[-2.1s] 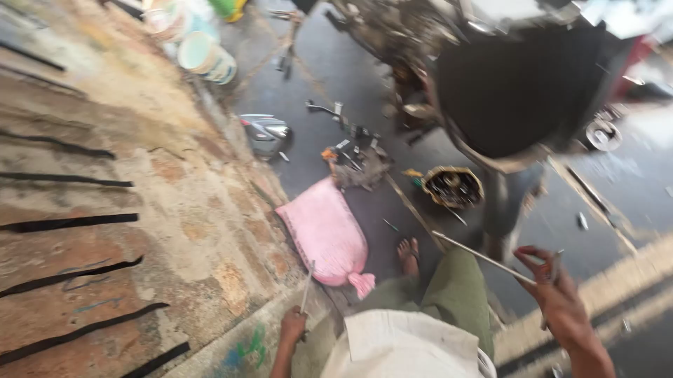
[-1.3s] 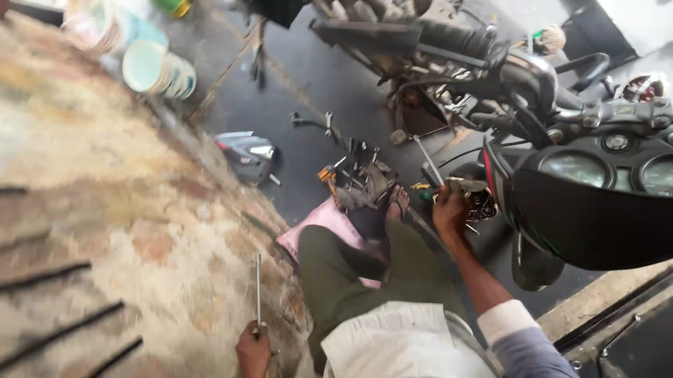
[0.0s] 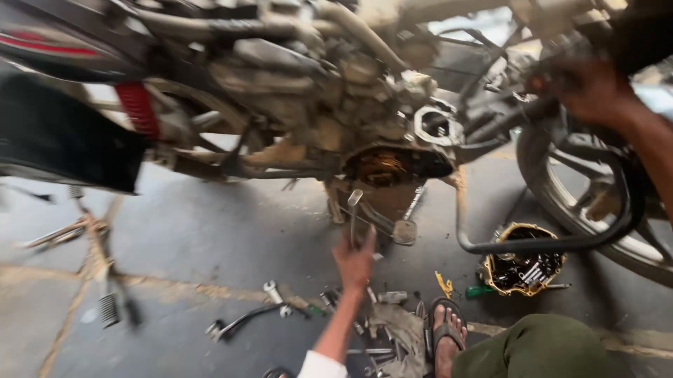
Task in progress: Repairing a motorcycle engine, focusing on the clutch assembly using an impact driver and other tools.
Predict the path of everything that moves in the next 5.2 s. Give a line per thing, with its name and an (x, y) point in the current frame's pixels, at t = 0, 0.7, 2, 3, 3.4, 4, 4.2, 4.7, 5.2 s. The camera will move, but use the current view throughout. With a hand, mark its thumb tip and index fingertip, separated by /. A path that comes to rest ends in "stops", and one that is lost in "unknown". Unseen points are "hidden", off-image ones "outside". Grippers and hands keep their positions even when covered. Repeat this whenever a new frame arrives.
long silver T-handle socket wrench: (510, 103) (503, 105) (491, 100) (485, 105) (492, 100) (494, 108) (498, 103) (522, 108) (518, 97)
dark T-handle socket wrench: (353, 220) (401, 179) (387, 177) (383, 179) (379, 179) (381, 179) (382, 176) (391, 182) (386, 158)
left hand: (373, 230)/(364, 233) (413, 185)/(359, 174) (410, 178)/(352, 172) (413, 176)/(351, 174) (412, 179)/(361, 174) (412, 183)/(356, 172) (412, 185)/(353, 176) (443, 140)/(444, 127) (444, 134)/(428, 101)
right hand: (543, 84)/(539, 72) (530, 87)/(529, 86) (510, 83)/(520, 61) (509, 81)/(516, 66) (523, 67)/(529, 58) (530, 70)/(533, 68) (538, 76)/(534, 74) (578, 68)/(583, 57) (566, 71)/(573, 62)

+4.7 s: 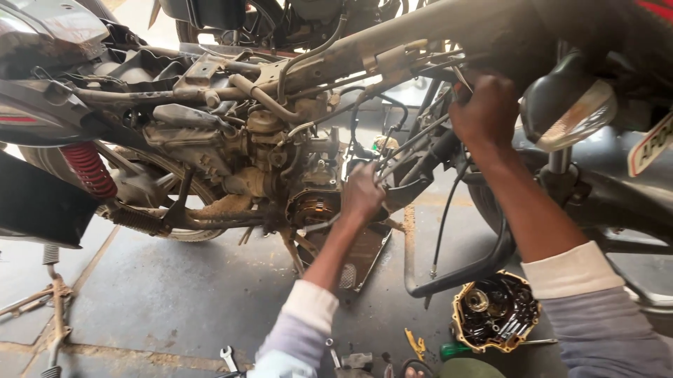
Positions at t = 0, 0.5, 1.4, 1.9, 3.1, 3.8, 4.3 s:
long silver T-handle socket wrench: (423, 134) (419, 126) (421, 140) (417, 148) (374, 249) (318, 273) (315, 269)
dark T-handle socket wrench: (328, 223) (331, 203) (322, 202) (320, 201) (287, 349) hidden hidden
left hand: (373, 176)/(374, 164) (385, 174)/(366, 146) (375, 155)/(370, 164) (372, 161)/(370, 166) (323, 283)/(326, 270) (331, 258)/(337, 262) (330, 251)/(333, 266)
right hand: (458, 92)/(459, 82) (452, 97)/(456, 88) (444, 97)/(449, 84) (441, 115)/(431, 112) (408, 244)/(375, 238) (304, 317)/(314, 303) (301, 310)/(299, 298)

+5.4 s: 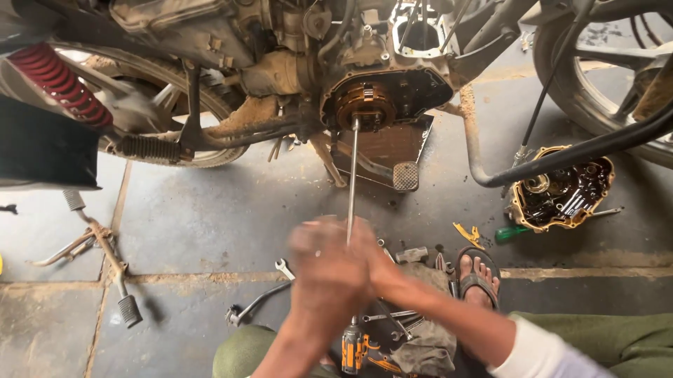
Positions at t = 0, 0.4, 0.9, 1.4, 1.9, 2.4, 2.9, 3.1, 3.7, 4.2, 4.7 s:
long silver T-handle socket wrench: (352, 189) (357, 185) (358, 179) (361, 187) (364, 182) (362, 181) (369, 189) (360, 186) (352, 187) (350, 186) (356, 238)
left hand: (356, 256)/(352, 219) (353, 251)/(359, 243) (347, 229)/(355, 241) (363, 253)/(359, 240) (374, 268)/(358, 231) (362, 254)/(358, 226) (386, 248)/(374, 239) (377, 253)/(370, 233) (378, 248)/(364, 233) (372, 252)/(359, 243) (409, 352)/(403, 318)
right hand: (323, 253)/(328, 223) (368, 270)/(347, 258) (367, 258)/(361, 261) (380, 263)/(390, 273) (371, 261)/(383, 274) (376, 257)/(385, 257) (368, 267)/(385, 269) (352, 262)/(367, 250) (355, 225)/(349, 227) (356, 234)/(363, 271) (331, 254)/(348, 276)

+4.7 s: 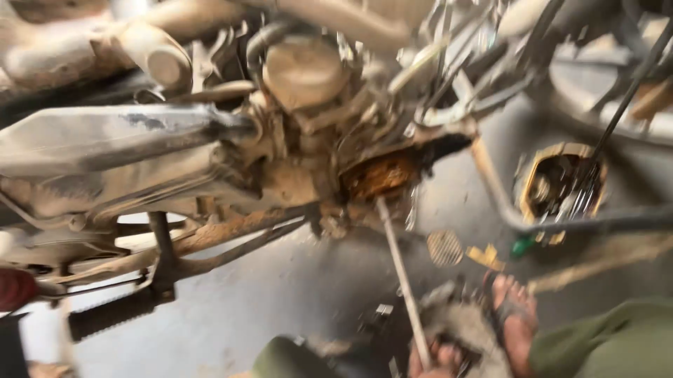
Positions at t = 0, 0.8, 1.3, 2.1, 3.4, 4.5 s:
long silver T-handle socket wrench: (405, 283) (419, 270) (454, 275) (513, 339) (436, 300) (407, 259)
left hand: outside/(470, 349) (423, 258)/(428, 251) (190, 220)/(160, 214) (179, 220)/(138, 199) (161, 238)/(134, 217) outside
right hand: (417, 353)/(441, 370) (432, 348)/(434, 310) (474, 347)/(466, 308) outside (434, 371)/(423, 346) (408, 347)/(415, 341)

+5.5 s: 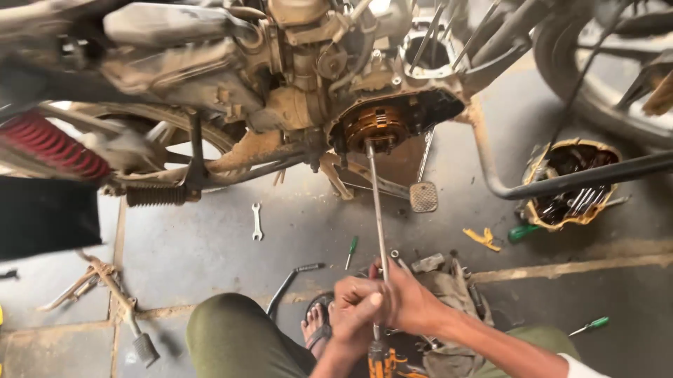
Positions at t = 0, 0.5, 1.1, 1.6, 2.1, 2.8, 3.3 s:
long silver T-handle socket wrench: (379, 218) (377, 220) (370, 212) (374, 209) (374, 204) (376, 204) (381, 202)
left hand: (374, 302)/(369, 323) (390, 281)/(392, 274) (386, 279)/(396, 256) (371, 271)/(371, 276) (363, 263)/(365, 268) (371, 267)/(368, 266) (388, 275)/(382, 259)
right hand: (375, 301)/(373, 276) (392, 291)/(383, 266) (394, 290)/(378, 276) (400, 292)/(370, 279) (398, 290)/(371, 271) (402, 290)/(377, 270) (406, 284)/(411, 294)

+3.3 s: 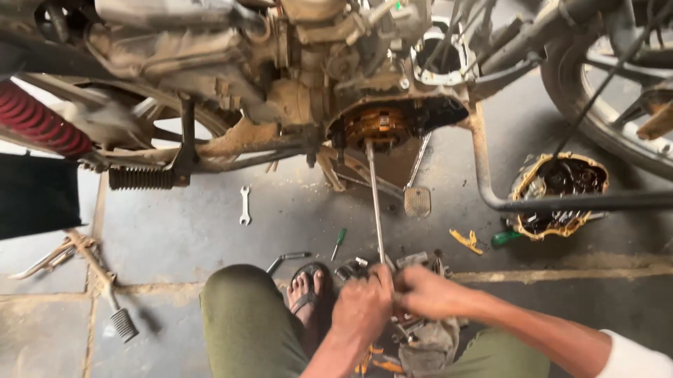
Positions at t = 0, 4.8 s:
right hand: (396, 301)/(400, 310) (369, 300)/(372, 272)

